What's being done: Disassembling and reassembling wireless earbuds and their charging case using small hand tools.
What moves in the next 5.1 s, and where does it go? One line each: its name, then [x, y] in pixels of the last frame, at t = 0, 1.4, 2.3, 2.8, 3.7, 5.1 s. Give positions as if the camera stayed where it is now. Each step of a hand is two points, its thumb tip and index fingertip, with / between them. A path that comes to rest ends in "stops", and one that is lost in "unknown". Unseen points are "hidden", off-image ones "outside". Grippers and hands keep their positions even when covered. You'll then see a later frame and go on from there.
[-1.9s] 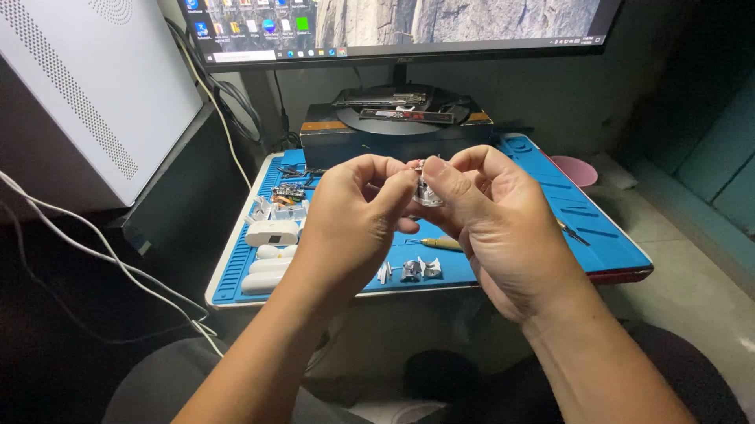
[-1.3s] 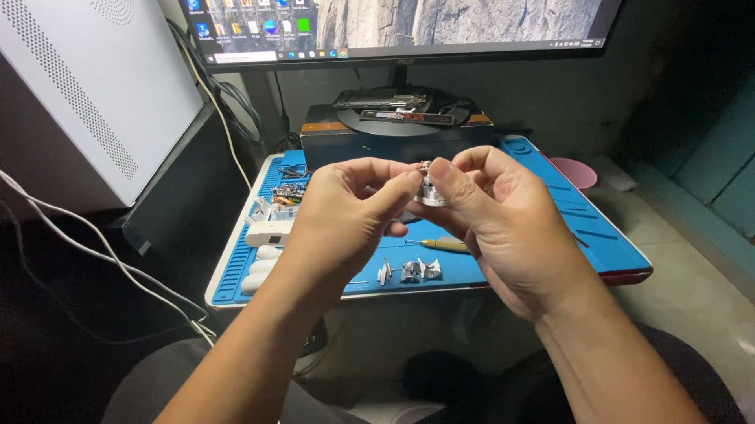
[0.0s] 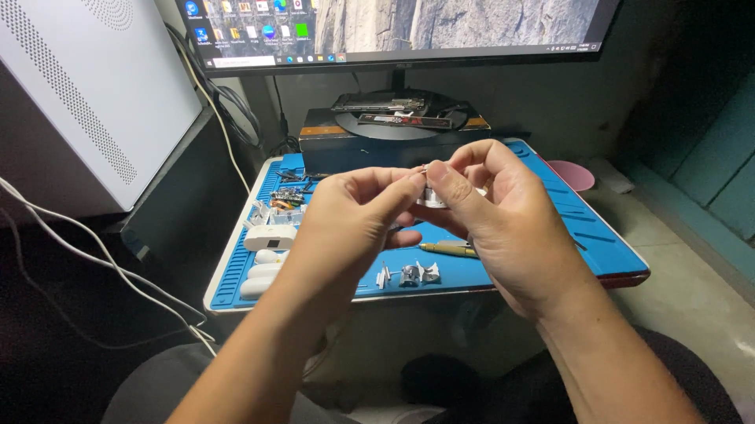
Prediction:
white inner frame of charging case: [431, 193] [416, 214] [414, 217] [428, 207] [422, 210] [417, 217]
left hand: [425, 178]/[434, 185] [413, 185]/[411, 208] [413, 182]/[409, 211] [424, 176]/[429, 189] [415, 178]/[412, 205] [418, 178]/[420, 205]
right hand: [435, 165]/[442, 172] [412, 179]/[428, 164] [420, 178]/[441, 155] [428, 174]/[444, 151] [423, 169]/[431, 151] [420, 177]/[432, 149]

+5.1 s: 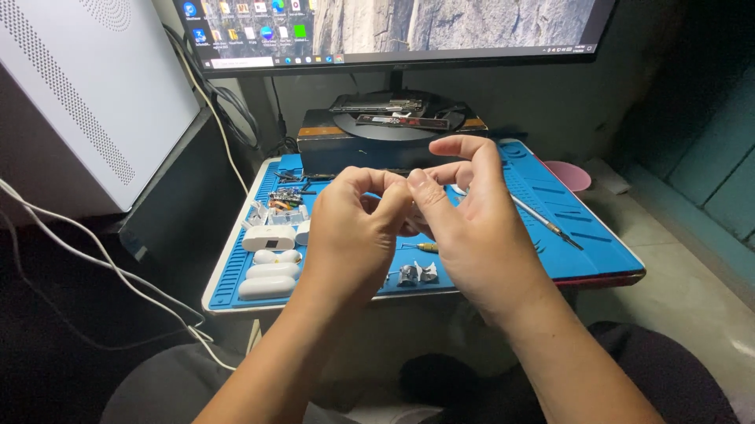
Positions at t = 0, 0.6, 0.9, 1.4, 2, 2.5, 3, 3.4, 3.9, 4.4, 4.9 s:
white inner frame of charging case: [415, 217] [413, 208] [414, 211] [418, 209] [416, 197] [428, 179] [429, 182] [430, 191] [417, 216] [413, 216] [409, 213]
red circuit board with battery: hidden hidden [401, 173] [415, 181] [417, 169] [417, 175] [414, 177] [415, 187] [419, 190] [416, 191] [412, 188]
left hand: [416, 178]/[418, 205] [411, 175]/[409, 196] [412, 169]/[419, 199] [403, 194]/[403, 201] [404, 172]/[408, 181] [405, 177]/[412, 188] [405, 178]/[414, 186] [408, 191]/[406, 201] [416, 193]/[408, 203] [409, 193]/[404, 202] [400, 189]/[398, 202]
right hand: [418, 176]/[430, 149] [409, 171]/[396, 157] [407, 174]/[397, 158] [416, 189]/[409, 168] [410, 186]/[405, 152] [403, 214]/[412, 142] [402, 221]/[404, 150] [406, 222]/[404, 177] [405, 209]/[395, 170] [402, 210]/[392, 175] [401, 208]/[390, 169]

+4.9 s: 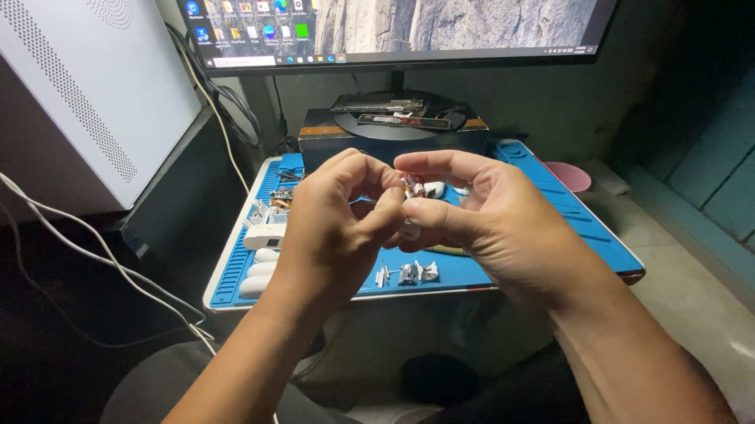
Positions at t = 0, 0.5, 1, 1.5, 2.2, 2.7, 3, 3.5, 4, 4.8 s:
white inner frame of charging case: [410, 212] [410, 210] [415, 217] [413, 201] [417, 213] [438, 190] [437, 193] [434, 207] [432, 210] [438, 211]
red circuit board with battery: [413, 187] [418, 183] [420, 194] [414, 179] [416, 191] [427, 182] [426, 189] [422, 205] [420, 207] [326, 169]
left hand: [401, 188]/[399, 201] [408, 182]/[410, 185] [416, 192]/[415, 214] [400, 172]/[408, 194] [401, 204]/[396, 212] [420, 182]/[411, 205] [412, 178]/[406, 191] [422, 204]/[435, 215] [418, 206]/[428, 212] [316, 170]/[330, 178]
right hand: [403, 207]/[392, 168] [409, 203]/[404, 152] [412, 221]/[402, 159] [421, 191]/[413, 136] [417, 204]/[410, 150] [415, 217]/[417, 137] [412, 221]/[415, 146] [424, 250]/[410, 173] [415, 245]/[414, 183] [443, 210]/[434, 188]

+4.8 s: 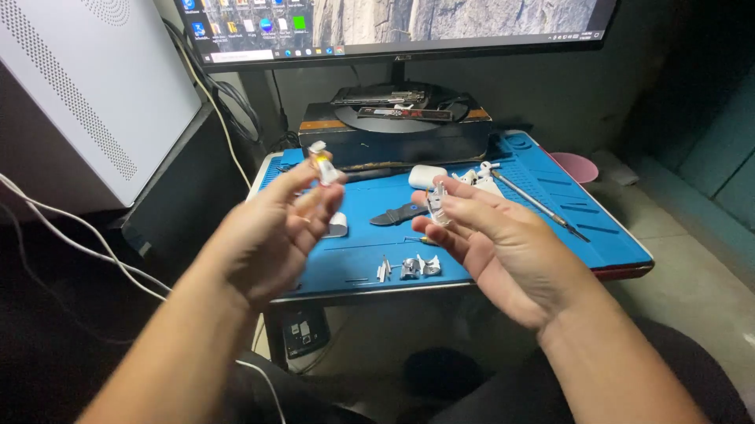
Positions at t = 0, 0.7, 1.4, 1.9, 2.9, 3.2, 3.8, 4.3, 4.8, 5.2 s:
white inner frame of charging case: [438, 204] [438, 199] [416, 225] [376, 224] [287, 214] stops
red circuit board with battery: [323, 164] [287, 193] stops
gold precision screwdriver: [431, 241] [431, 241] [431, 241] [431, 241] [431, 241] [448, 238] [460, 237] [463, 242] [468, 252] [488, 241]
black-handled pry knife: [399, 214] [399, 214] [399, 214] [399, 214] [399, 214] [399, 214] [399, 214] [399, 214] [435, 206] [487, 221]
left hand: [314, 164]/[329, 173] [286, 187]/[299, 191] [402, 229]/[407, 219] [351, 230]/[359, 228] [316, 202]/[329, 191] [398, 237]/[397, 232] [355, 184]/[358, 178] [367, 211]/[374, 209] [404, 219]/[401, 212] [465, 230]/[454, 226]
right hand: [443, 203]/[434, 181] [463, 188]/[427, 187] [424, 203]/[404, 215] [358, 235]/[363, 221] [445, 248]/[436, 232] [445, 240]/[439, 238] [456, 243]/[453, 239] [470, 245]/[469, 240] [486, 255]/[475, 250] [482, 223]/[477, 186]

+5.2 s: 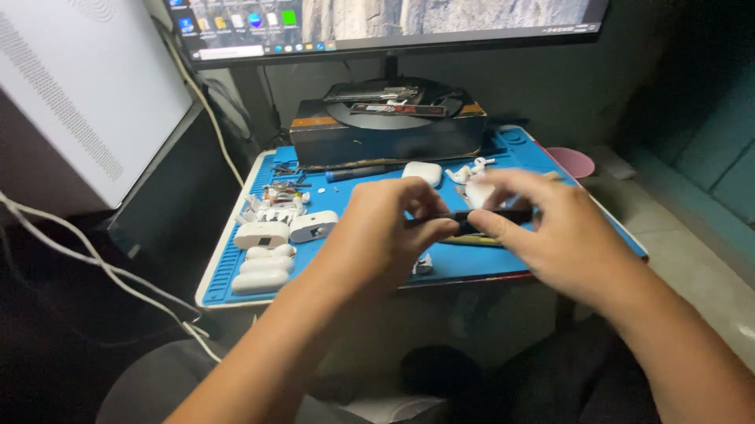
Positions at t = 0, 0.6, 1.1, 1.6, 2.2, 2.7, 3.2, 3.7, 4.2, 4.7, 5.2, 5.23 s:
black-handled pry knife: [474, 219] [546, 209] [541, 206] [536, 203] [536, 203] [536, 203] [544, 210] [556, 180] [473, 164] [366, 142] [375, 166] [374, 167]
white charging case lid: [483, 217] [483, 217] [474, 200] [398, 183] [555, 191] [604, 182] [587, 200] [583, 196] [420, 195] [402, 211] [387, 214] [384, 213]
left hand: [456, 227]/[445, 223] [491, 208]/[465, 205] [459, 202]/[450, 196] [416, 199]/[412, 197] [374, 231]/[391, 223] [473, 210]/[479, 222] [420, 218]/[443, 220] [384, 229]/[400, 223] [416, 210]/[409, 192] [376, 169]/[396, 167] [393, 194]/[374, 220] [394, 193]/[376, 221]
right hand: [473, 220]/[469, 183] [569, 208]/[561, 196] [495, 187]/[496, 184] [401, 175]/[394, 189] [558, 176]/[531, 174] [586, 173]/[566, 164] [541, 218]/[568, 216] [548, 199]/[577, 213] [410, 202]/[445, 225] [425, 184]/[436, 207] [403, 186]/[403, 200] [405, 186]/[406, 204]

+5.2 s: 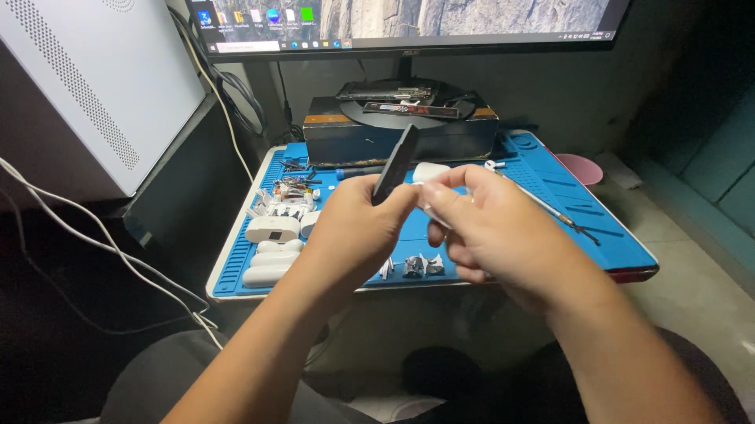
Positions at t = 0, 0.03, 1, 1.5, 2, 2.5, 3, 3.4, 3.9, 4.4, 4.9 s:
black-handled pry knife: [395, 164] [394, 165] [400, 150] [382, 165] [437, 166] [438, 175] [443, 159] [323, 147] [349, 149] [362, 147] [362, 141]
white charging case lid: [433, 207] [430, 206] [439, 203] [442, 158] [446, 244] [440, 248] [432, 207] [447, 207] [451, 204] [450, 209] [451, 199]
left hand: [412, 192]/[393, 217] [413, 192]/[395, 219] [417, 183]/[413, 199] [428, 169]/[414, 196] [439, 221]/[412, 215] [449, 232]/[428, 225] [449, 200]/[434, 199] [344, 139]/[365, 140] [396, 174]/[382, 168] [415, 180]/[395, 165] [420, 169]/[396, 157]
right hand: [423, 184]/[421, 199] [424, 185]/[424, 203] [455, 167]/[415, 193] [445, 156]/[426, 175] [427, 189]/[400, 213] [433, 213]/[423, 248] [441, 178]/[414, 217] [464, 178]/[412, 197] [461, 179]/[406, 189] [455, 189]/[412, 199] [453, 184]/[413, 183]

